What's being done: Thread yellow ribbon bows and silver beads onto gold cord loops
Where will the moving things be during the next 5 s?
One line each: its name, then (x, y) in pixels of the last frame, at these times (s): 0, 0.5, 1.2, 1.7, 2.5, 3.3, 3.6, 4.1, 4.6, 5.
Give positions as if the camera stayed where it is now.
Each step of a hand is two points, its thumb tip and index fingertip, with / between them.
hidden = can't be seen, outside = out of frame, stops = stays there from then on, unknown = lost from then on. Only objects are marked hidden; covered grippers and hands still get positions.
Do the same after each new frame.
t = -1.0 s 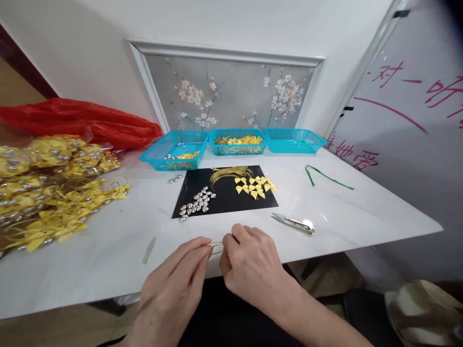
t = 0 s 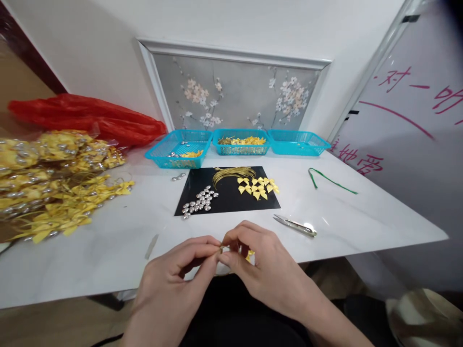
yellow ribbon bow with silver bead and gold cord loop: (235, 254) (230, 255) (231, 257) (229, 257) (233, 255) (236, 258) (236, 258) (243, 256) (249, 251) (249, 249)
left hand: (215, 252)/(222, 254) (221, 251)/(219, 253) (222, 255)/(217, 250) (222, 253)/(219, 251) (227, 250)/(231, 259) (222, 249)/(228, 258) (224, 249)/(230, 260) (239, 242)/(244, 256) (251, 240)/(251, 254) (249, 239)/(253, 244)
right hand: (225, 249)/(221, 250) (229, 244)/(222, 257) (228, 244)/(224, 258) (231, 249)/(225, 263) (234, 245)/(229, 257) (235, 242)/(227, 254) (234, 244)/(226, 256) (246, 242)/(241, 255) (256, 239)/(251, 251) (263, 242)/(260, 254)

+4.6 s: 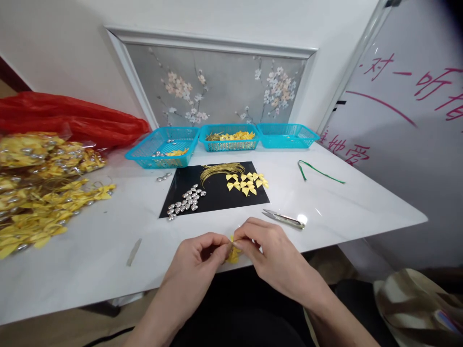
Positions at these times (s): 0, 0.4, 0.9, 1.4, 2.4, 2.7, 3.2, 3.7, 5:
yellow ribbon bow with silver bead and gold cord loop: (233, 253) (233, 250) (234, 249) (227, 257) (219, 259) (218, 255) (216, 252) (212, 251) (204, 245)
left hand: (235, 241)/(236, 255) (233, 240)/(238, 245) (236, 236)/(233, 246) (221, 248)/(226, 250) (214, 269)/(223, 261) (210, 264)/(218, 258) (211, 260)/(218, 262) (206, 260)/(198, 258) (205, 252)/(185, 244)
right hand: (241, 240)/(235, 252) (248, 242)/(244, 255) (253, 242)/(256, 252) (243, 263)/(235, 276) (237, 260)/(228, 276) (237, 259)/(226, 275) (236, 259)/(225, 276) (231, 261)/(218, 278) unknown

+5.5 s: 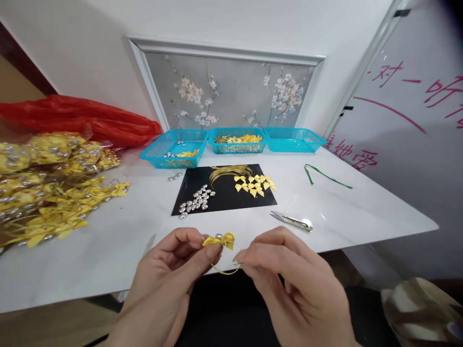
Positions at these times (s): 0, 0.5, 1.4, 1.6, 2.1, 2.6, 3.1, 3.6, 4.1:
yellow ribbon bow with silver bead and gold cord loop: (220, 242) (222, 239) (223, 242) (222, 241) (221, 240) (222, 244) (222, 248) (221, 252) (220, 253)
left hand: (224, 242)/(204, 243) (225, 246)/(202, 249) (218, 245)/(210, 242) (217, 244)/(210, 240) (216, 245)/(210, 239) (218, 249)/(210, 242) (217, 257)/(210, 245) (219, 259)/(209, 251) (215, 263)/(208, 252)
right hand: (251, 260)/(232, 267) (207, 287)/(194, 321) (260, 244)/(240, 252) (261, 244)/(239, 252) (260, 244)/(240, 252) (252, 241)/(237, 253) (242, 242)/(234, 258) (236, 243)/(229, 259) (230, 246)/(230, 261)

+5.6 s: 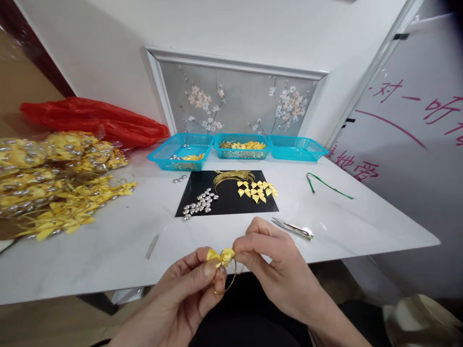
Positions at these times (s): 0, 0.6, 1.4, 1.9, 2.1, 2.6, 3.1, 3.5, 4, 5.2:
yellow ribbon bow with silver bead and gold cord loop: (221, 257) (221, 258) (220, 256) (215, 253) (215, 254) (215, 259) (213, 261) (213, 260) (212, 258) (210, 255)
left hand: (217, 267)/(210, 254) (218, 268)/(212, 256) (217, 265)/(210, 257) (218, 259)/(205, 256) (217, 260)/(202, 256) (216, 268)/(209, 258) (217, 262)/(204, 264) (214, 260)/(198, 268) (215, 259)/(195, 272) (214, 255)/(185, 272)
right hand: (235, 250)/(227, 265) (238, 248)/(227, 264) (235, 249)/(227, 265) (232, 252)/(227, 265) (234, 251)/(222, 262) (233, 250)/(221, 263) (235, 252)/(220, 264) (234, 256)/(223, 269) (230, 258)/(221, 272) (240, 256)/(233, 268)

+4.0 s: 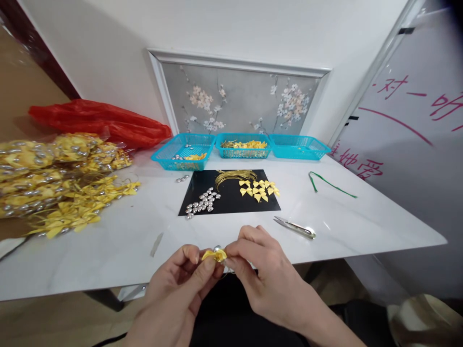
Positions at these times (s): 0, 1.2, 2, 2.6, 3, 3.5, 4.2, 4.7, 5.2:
yellow ribbon bow with silver bead and gold cord loop: (215, 255) (213, 252) (207, 251) (202, 247) (203, 249) (205, 250) (201, 248) (202, 249) (202, 254)
left hand: (218, 256)/(198, 269) (217, 252)/(188, 269) (210, 252)/(188, 270) (204, 250)/(184, 265) (205, 251)/(186, 265) (207, 255)/(190, 265) (201, 257)/(183, 276) (205, 250)/(180, 273) (208, 254)/(184, 274)
right hand: (232, 255)/(223, 269) (242, 253)/(235, 264) (222, 254)/(212, 260) (222, 251)/(214, 246) (226, 251)/(217, 251) (227, 258)/(210, 248) (214, 271)/(201, 283) (212, 271)/(197, 280) (214, 261)/(199, 268)

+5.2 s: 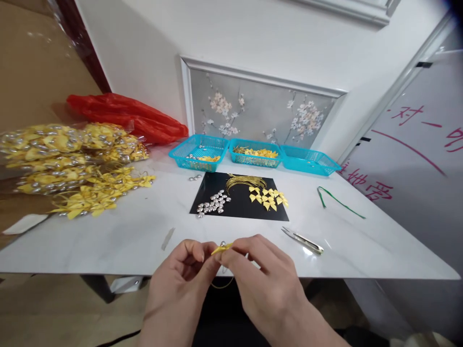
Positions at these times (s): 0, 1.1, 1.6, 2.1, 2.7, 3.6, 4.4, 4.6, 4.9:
yellow ribbon bow with silver bead and gold cord loop: (222, 249) (237, 256) (243, 259) (246, 260) (248, 262) (242, 252) stops
left hand: (228, 250)/(203, 266) (236, 254)/(206, 268) (236, 257)/(222, 246) (240, 274)/(233, 260) (249, 262)/(243, 262) (243, 254)/(235, 252) (239, 256)/(235, 252) (240, 256)/(234, 254) (240, 255)/(233, 256)
right hand: (234, 257)/(219, 261) (254, 243)/(250, 252) (249, 262)/(255, 272) (253, 260)/(259, 271) (253, 259)/(257, 269) (264, 266)/(247, 272) (267, 261)/(251, 272) (267, 259)/(251, 268) (265, 260)/(250, 268)

